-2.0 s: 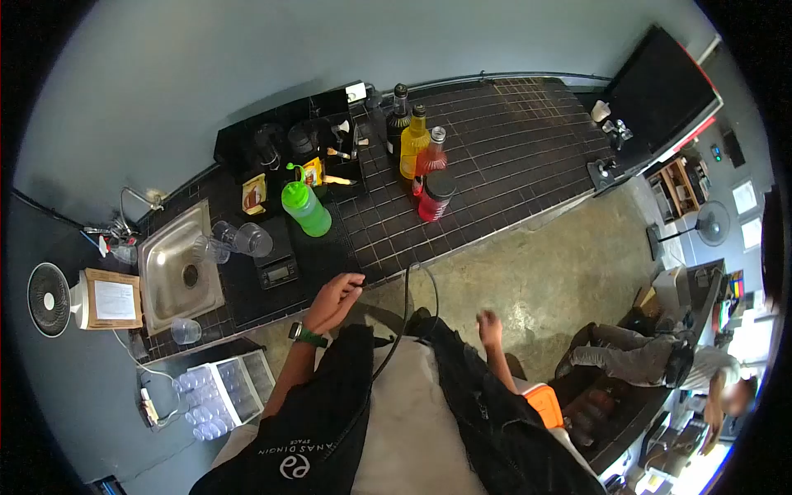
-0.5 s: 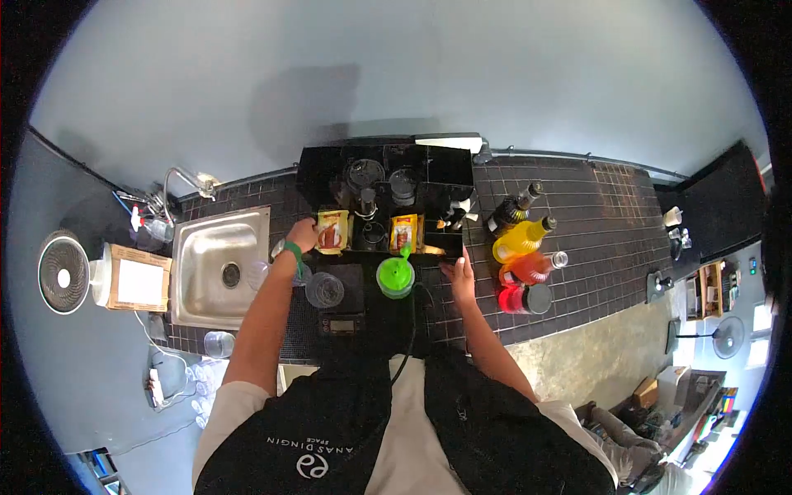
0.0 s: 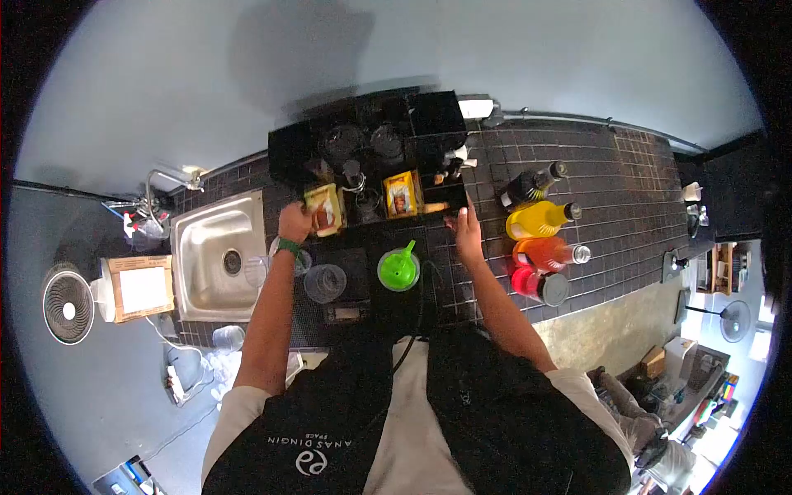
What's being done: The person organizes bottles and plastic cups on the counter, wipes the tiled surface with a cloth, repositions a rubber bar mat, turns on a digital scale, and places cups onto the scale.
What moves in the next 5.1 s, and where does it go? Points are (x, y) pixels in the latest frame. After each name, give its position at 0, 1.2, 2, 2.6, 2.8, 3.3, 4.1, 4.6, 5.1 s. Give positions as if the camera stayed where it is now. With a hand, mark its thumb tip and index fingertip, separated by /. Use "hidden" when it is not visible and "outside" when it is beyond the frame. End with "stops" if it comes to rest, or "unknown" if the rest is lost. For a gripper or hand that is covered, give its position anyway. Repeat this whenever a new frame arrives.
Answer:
red canister with black lid: (540, 286) (540, 286) (540, 286) (540, 286) (540, 286) (554, 291) (615, 216) (588, 142) (595, 121)
dark syrup bottle: (530, 187) (530, 187) (530, 187) (530, 187) (530, 187) (530, 187) (530, 187) (532, 182) (524, 129)
left hand: (309, 209)/(304, 209) (303, 216)/(306, 215) (297, 370)/(304, 355) (425, 412)/(430, 407) (497, 362)/(494, 350) (548, 310)/(542, 293) (539, 220)/(533, 192) (531, 204)/(534, 170) (529, 148)/(521, 113)
right hand: (460, 208)/(462, 195) (463, 201)/(464, 186) (478, 337)/(477, 330) (532, 322)/(540, 324) (550, 310)/(564, 293) (538, 308)/(556, 271) (588, 215)/(598, 196) (553, 150)/(566, 131) (560, 239)/(563, 211)

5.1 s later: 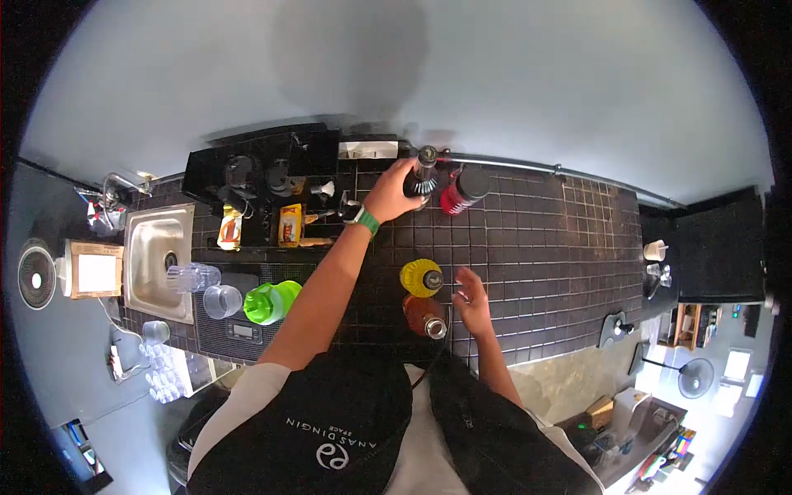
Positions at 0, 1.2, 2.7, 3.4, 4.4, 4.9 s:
yellow syrup bottle: (422, 277) (422, 277) (389, 184) (386, 164) stops
orange syrup bottle: (424, 317) (424, 317) (424, 317) (426, 315) (499, 213) (490, 168)
left hand: (422, 199)/(417, 159) (401, 230)/(393, 189) (405, 208)/(381, 184) (399, 190)/(371, 160) (407, 311)/(407, 291) (403, 317)/(401, 297)
right hand: (453, 297)/(463, 268) (443, 252)/(456, 219) (453, 312)/(442, 291) (439, 318)/(421, 291) (475, 233)/(485, 216) (469, 197)/(478, 176)

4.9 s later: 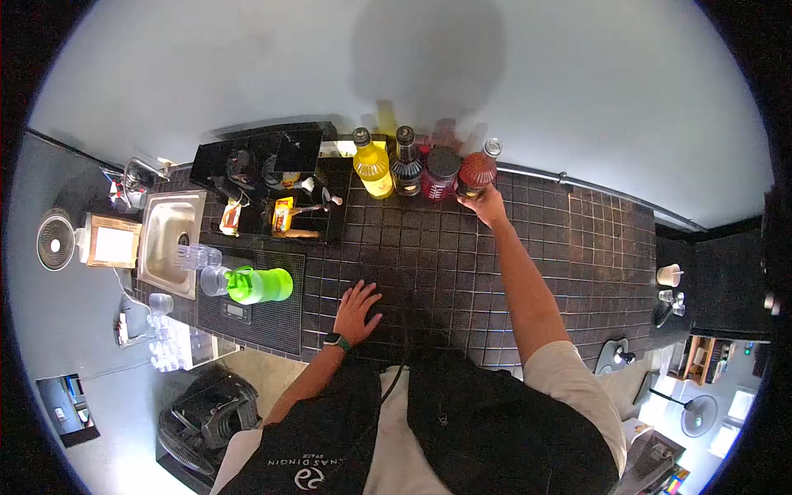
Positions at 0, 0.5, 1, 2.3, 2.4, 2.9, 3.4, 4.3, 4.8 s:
green squeeze bottle: (259, 285) (259, 285) (259, 285) (259, 285) (259, 285) (259, 285) (256, 286) (482, 251) (508, 180)
left hand: (380, 315)/(380, 295) (388, 210)/(363, 188) (381, 185)/(363, 167) (390, 308)/(389, 294) (375, 329)/(374, 316) (285, 355)/(283, 345) (236, 345)/(236, 337) (261, 333)/(259, 330) (279, 365)/(278, 361)
right hand: (458, 200)/(472, 180) (456, 200)/(469, 182) (456, 200)/(467, 185) (473, 299)/(480, 282) (475, 307)/(481, 292) (409, 291)/(412, 278) (248, 306)/(255, 274) (464, 250)/(502, 242) (489, 183)/(521, 174)

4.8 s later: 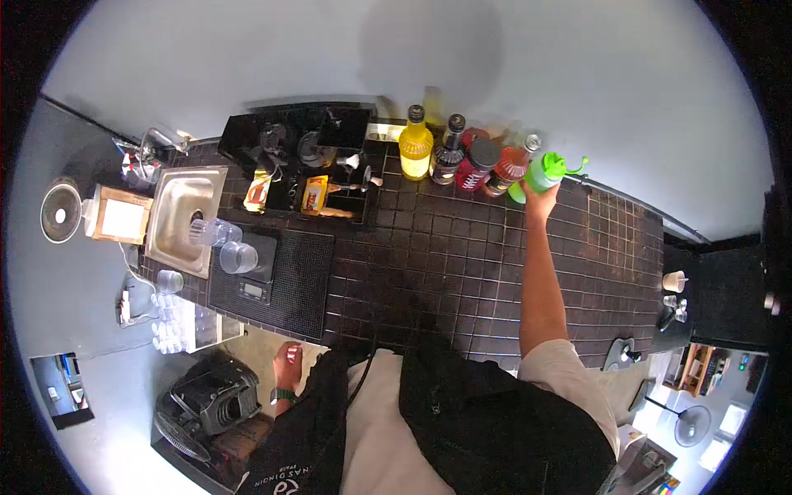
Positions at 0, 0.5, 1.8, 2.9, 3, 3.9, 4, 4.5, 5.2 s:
clear plastic cup: hidden hidden (238, 256) (177, 307) (160, 305) (138, 257) (134, 250) (124, 244) (96, 245)
clear plastic cup: (170, 282) (170, 282) (170, 282) (170, 282) (170, 282) (147, 245) (137, 240) (117, 244) (95, 244)
left hand: (299, 348)/(298, 345) (305, 331)/(304, 327) (242, 271)/(208, 251) (173, 323)/(158, 303) (157, 318)/(144, 300) (132, 271)/(122, 250) (127, 265)/(118, 244) (116, 260)/(105, 236) (92, 258)/(73, 243)
right hand: (522, 178)/(551, 172) (571, 160)/(572, 150) (362, 279)/(363, 273) (195, 324)/(195, 299) (184, 312)/(188, 288) (139, 261)/(140, 230) (130, 258)/(130, 225) (112, 262)/(112, 228) (100, 256)/(85, 230)

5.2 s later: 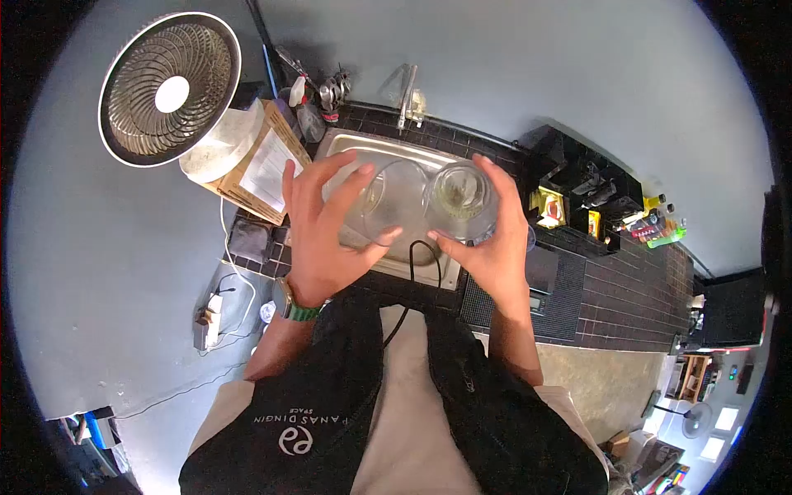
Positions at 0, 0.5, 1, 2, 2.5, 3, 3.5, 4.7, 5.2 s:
clear plastic cup: (381, 200) (423, 216) (426, 228) (623, 266) (630, 251) (623, 241) stops
clear plastic cup: (463, 202) (436, 240) (459, 255) (624, 296) (635, 259) (638, 250) stops
tall clear plastic cup: (491, 235) (491, 235) (491, 235) (491, 235) (491, 235) (491, 235) (491, 235) (497, 196) (530, 220)
tall clear plastic cup: (516, 239) (516, 239) (516, 239) (516, 239) (516, 239) (516, 239) (516, 239) (514, 207) (563, 239)
left hand: (387, 230)/(368, 163) (402, 235)/(462, 222) (426, 253)/(433, 194) (628, 285)/(640, 249) (630, 260)/(643, 242) (643, 263)/(658, 244) (605, 294)/(604, 281) (505, 213)/(512, 175) (538, 235)/(555, 192)
right hand: (442, 231)/(482, 160) (413, 261)/(451, 210) (443, 274)/(483, 228) (622, 301)/(638, 292) (634, 264)/(648, 257) (636, 256)/(652, 247) (622, 279)/(617, 282) (510, 223)/(531, 194) (560, 255)/(583, 228)

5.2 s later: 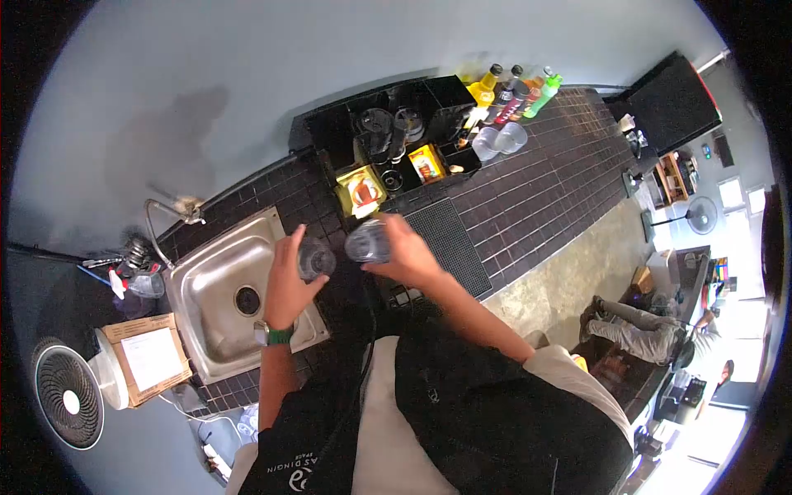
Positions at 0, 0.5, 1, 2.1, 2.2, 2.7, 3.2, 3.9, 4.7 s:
tall clear plastic cup: (314, 259) (501, 189) (512, 165) stops
tall clear plastic cup: (368, 243) (532, 190) (528, 158) stops
black digital scale: (398, 287) (398, 287) (398, 287) (399, 268) (400, 268) (396, 266) (401, 247) (402, 313) (402, 316)
left hand: (323, 276)/(303, 223) (508, 209)/(513, 164) (523, 177)/(518, 141) (387, 284)/(367, 284) (389, 280)/(368, 281) (369, 276)/(362, 268) (346, 267)/(345, 241) (350, 338)/(377, 291) (362, 336)/(385, 295)
right hand: (371, 267)/(378, 216) (528, 203)/(548, 173) (527, 174)/(539, 144) (446, 262)/(443, 257) (426, 270)/(422, 262) (423, 281)/(414, 248) (440, 267)/(426, 212) (433, 294)/(422, 271) (433, 296)/(416, 269)

